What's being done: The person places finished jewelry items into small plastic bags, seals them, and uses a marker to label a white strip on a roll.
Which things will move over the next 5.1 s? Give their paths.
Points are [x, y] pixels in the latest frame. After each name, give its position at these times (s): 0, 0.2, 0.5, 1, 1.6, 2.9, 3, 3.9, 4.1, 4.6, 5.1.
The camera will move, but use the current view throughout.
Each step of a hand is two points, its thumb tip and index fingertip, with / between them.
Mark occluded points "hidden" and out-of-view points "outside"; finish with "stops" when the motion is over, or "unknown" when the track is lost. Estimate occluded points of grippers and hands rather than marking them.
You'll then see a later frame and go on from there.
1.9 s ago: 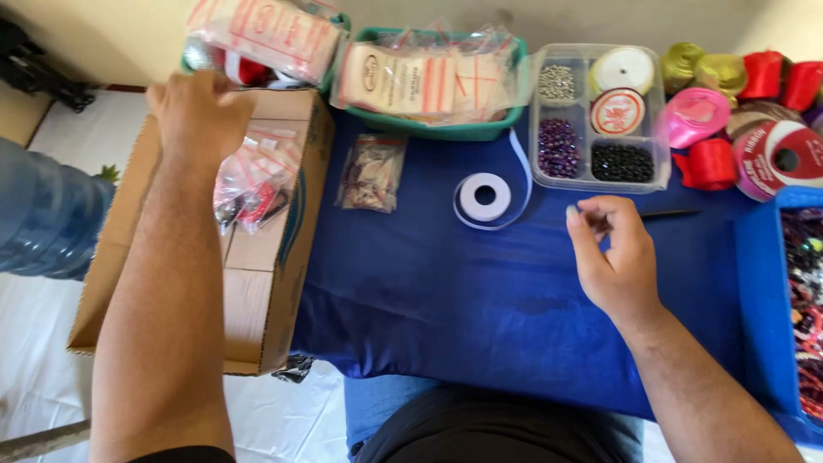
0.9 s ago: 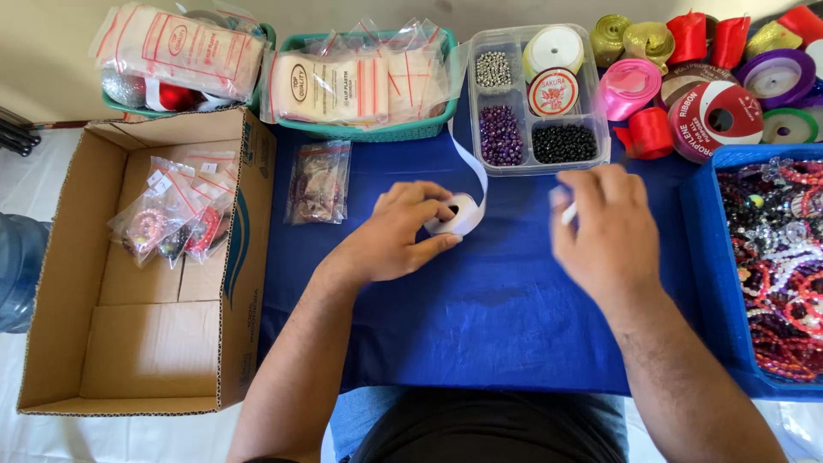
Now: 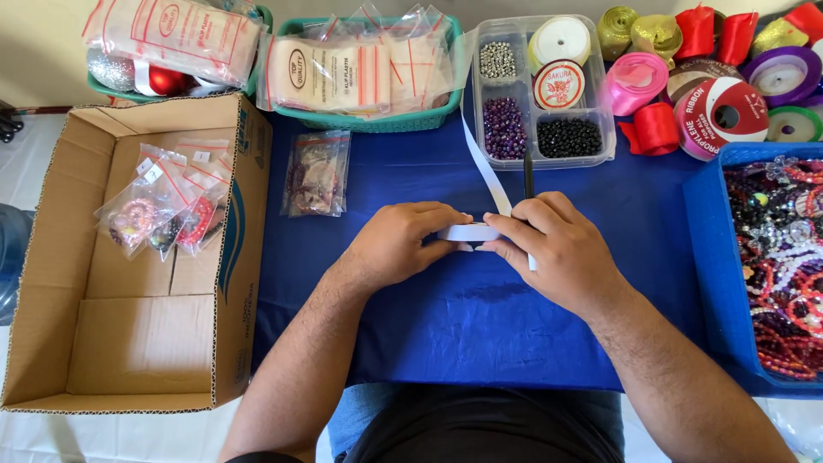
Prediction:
black marker with white cap: [530, 206] [530, 206] [529, 206] [531, 207] [529, 209] [540, 274] [543, 274] [534, 274] [536, 277] [578, 213] [582, 184]
right hand: [491, 251]/[486, 218] [491, 253]/[488, 218] [492, 251]/[487, 220] [493, 249]/[490, 218] [492, 253]/[487, 225] [500, 260]/[500, 249] [502, 260]/[501, 249] [493, 259]/[497, 251] [496, 257]/[499, 250] [568, 189]/[581, 169] [609, 195]/[624, 163]

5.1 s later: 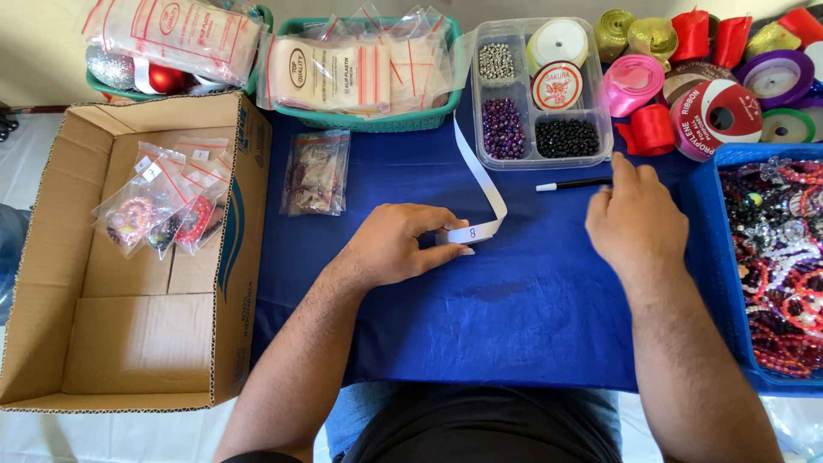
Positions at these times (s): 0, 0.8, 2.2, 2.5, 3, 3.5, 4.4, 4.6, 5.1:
white label roll: [465, 233] [464, 220] [446, 203] stops
clear bag with purple bracelet: [315, 174] [315, 174] [315, 174] [325, 159] [446, 209] [470, 252] [472, 253] [473, 257] [385, 187]
small white label marked 8: [472, 233] [485, 220] [508, 204] [505, 206] [499, 225] [482, 231] [482, 230] [484, 232] hidden
left hand: [463, 256]/[462, 230] [467, 241]/[471, 213] [404, 162]/[379, 147] [332, 160]/[317, 159] [419, 179]/[437, 189] [462, 235]/[479, 232] [471, 239]/[486, 240] [470, 239]/[485, 243] [431, 133]/[435, 147]
right hand: [608, 194]/[622, 163] [479, 233]/[498, 210] [522, 212]/[520, 203] [517, 216]/[517, 208] [510, 227]/[517, 222] [496, 232]/[498, 227] [498, 229]/[519, 205] [504, 225]/[519, 206] [533, 207]/[544, 191]

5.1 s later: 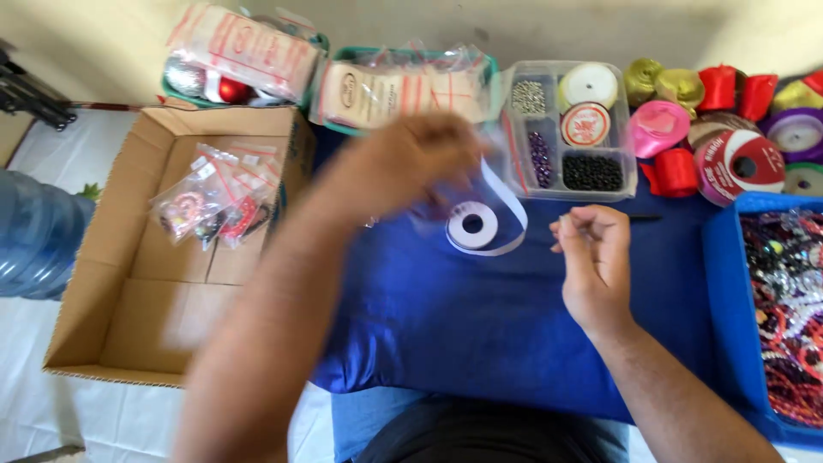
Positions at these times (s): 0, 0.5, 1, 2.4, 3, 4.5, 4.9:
white label roll: [472, 224] [472, 224] [472, 224] [494, 253] stops
black marker with white cap: [635, 217] [635, 217] [602, 221] [558, 247] [563, 246] [564, 249] [621, 255]
clear bag with purple bracelet: [450, 186] [202, 196] stops
left hand: [481, 148]/[481, 162] [198, 174]/[188, 178] [332, 104]/[337, 96] [494, 285]/[499, 255] [480, 265]/[494, 246] [485, 273]/[496, 246] [487, 274]/[487, 251]
right hand: [565, 228]/[576, 214] [561, 229]/[575, 218] [601, 230]/[599, 214] [517, 267]/[514, 239] [521, 268]/[522, 240] [523, 273]/[523, 247] [644, 265]/[619, 194]

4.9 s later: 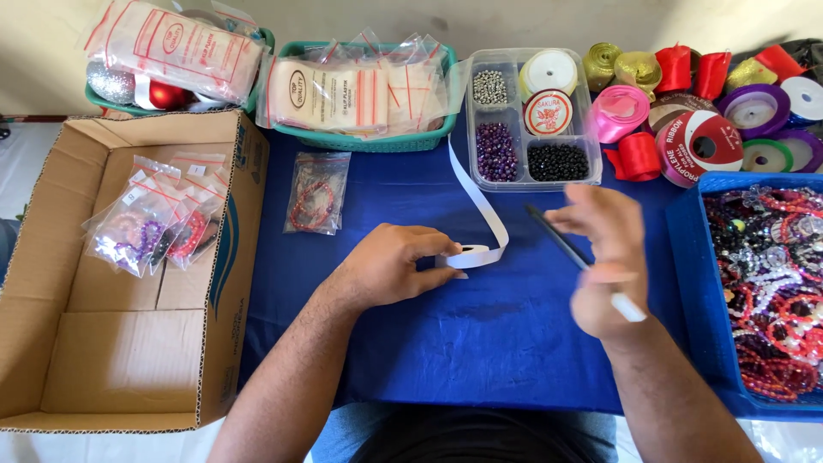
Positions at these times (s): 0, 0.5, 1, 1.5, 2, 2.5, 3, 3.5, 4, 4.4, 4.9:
white label roll: [469, 256] [462, 258] [462, 259] [463, 259] [463, 259] [464, 260] [463, 259] [461, 257] [463, 251] [469, 234] [468, 239]
black marker with white cap: [581, 261] [538, 295] [538, 292] [538, 298] [536, 294] [530, 296] [530, 297] [538, 294] [586, 209] [589, 218] [589, 218]
small white label marked 9: hidden hidden hidden hidden hidden hidden [470, 260] [469, 258] [470, 250] [477, 240] [483, 245]
left hand: [456, 278]/[454, 255] [450, 279]/[452, 255] [450, 280]/[453, 259] [452, 279]/[453, 259] [451, 278]/[454, 259] [451, 280]/[456, 260] [452, 278]/[455, 259] [452, 279]/[454, 258] [460, 271]/[450, 251] [460, 259]/[454, 238] [463, 263]/[464, 242]
right hand: [606, 265]/[577, 191] [496, 278]/[497, 267] [493, 275]/[498, 269] [498, 275]/[498, 262] [494, 273]/[497, 266] [490, 273]/[496, 268] [490, 275]/[496, 267] [494, 274]/[497, 265] [608, 216]/[623, 188] [515, 240]/[527, 221] [473, 256]/[493, 233]

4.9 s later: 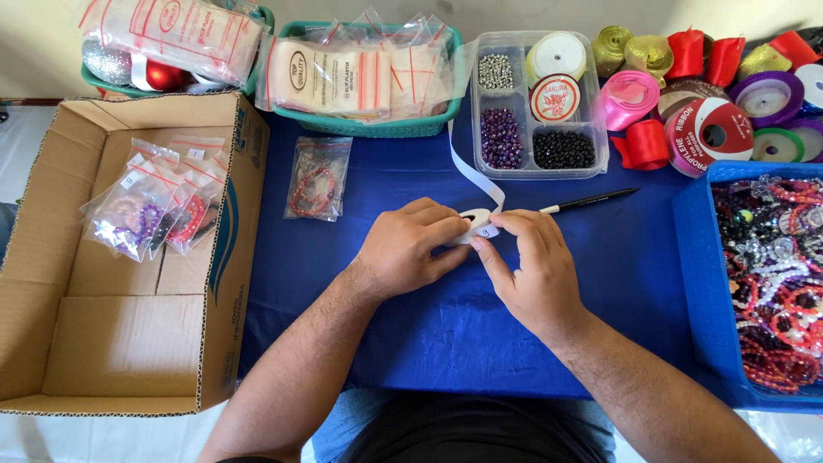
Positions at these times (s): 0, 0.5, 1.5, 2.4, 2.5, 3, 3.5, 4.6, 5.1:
white label roll: [471, 225] [470, 221] [441, 202] stops
clear bag with red bracelet: [318, 179] [318, 179] [318, 179] [352, 167] [404, 199] [464, 264] [462, 271] [464, 269] [401, 132]
small white label marked 9: [486, 231] [485, 226] [504, 212] [500, 225] [499, 232] [483, 237] [478, 237] [482, 242] [404, 72]
left hand: [466, 250]/[467, 228] [463, 249]/[464, 226] [445, 233]/[443, 213] [356, 151]/[357, 160] [383, 167]/[395, 178] [467, 244]/[473, 243] [467, 258]/[478, 245] [470, 250]/[478, 249] [421, 85]/[424, 97]
right hand: [475, 243]/[497, 219] [476, 235]/[491, 224] [519, 224]/[516, 211] [513, 231]/[517, 223] [511, 236]/[517, 228] [497, 242]/[499, 236] [490, 237]/[487, 234] [498, 237]/[509, 211] [542, 207]/[547, 201]

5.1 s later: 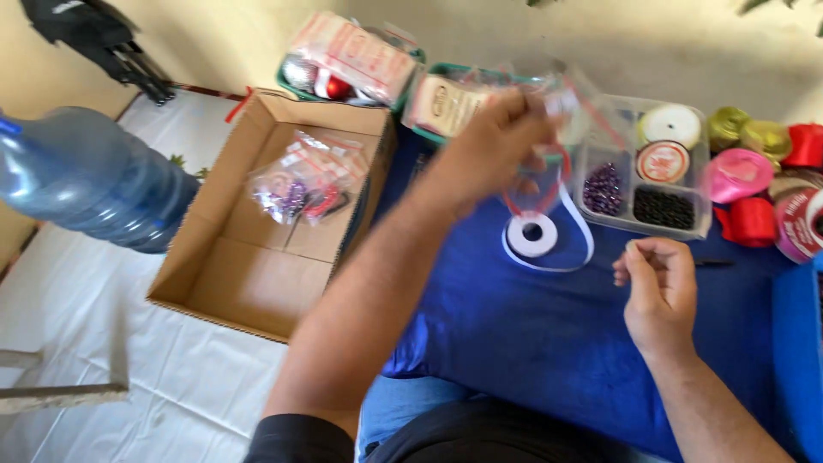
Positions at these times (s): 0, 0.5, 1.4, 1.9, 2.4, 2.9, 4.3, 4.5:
white label roll: [531, 233] [531, 233] [532, 238] [548, 269] [546, 274] [546, 271] [545, 276] [543, 277]
black marker with white cap: [705, 264] [705, 264] [672, 267] [623, 293] [616, 289] [621, 288] [627, 317] [624, 319]
clear bag with red bracelet: [550, 148] [295, 188] [313, 219] stops
small white label marked 9: [561, 103] [454, 139] [305, 190] stops
left hand: [557, 118]/[553, 130] [294, 159]/[289, 159] [508, 267]/[527, 243] [531, 288]/[535, 267] [528, 285]/[546, 267] [531, 281]/[542, 260] [537, 294]/[549, 270] [535, 292]/[548, 271]
right hand: [632, 253]/[639, 248] [615, 253]/[624, 249] [673, 277]/[674, 261] [558, 299]/[576, 263] [561, 294]/[568, 266] [565, 295]/[570, 267] [580, 299]/[579, 283] [576, 298]/[577, 290]

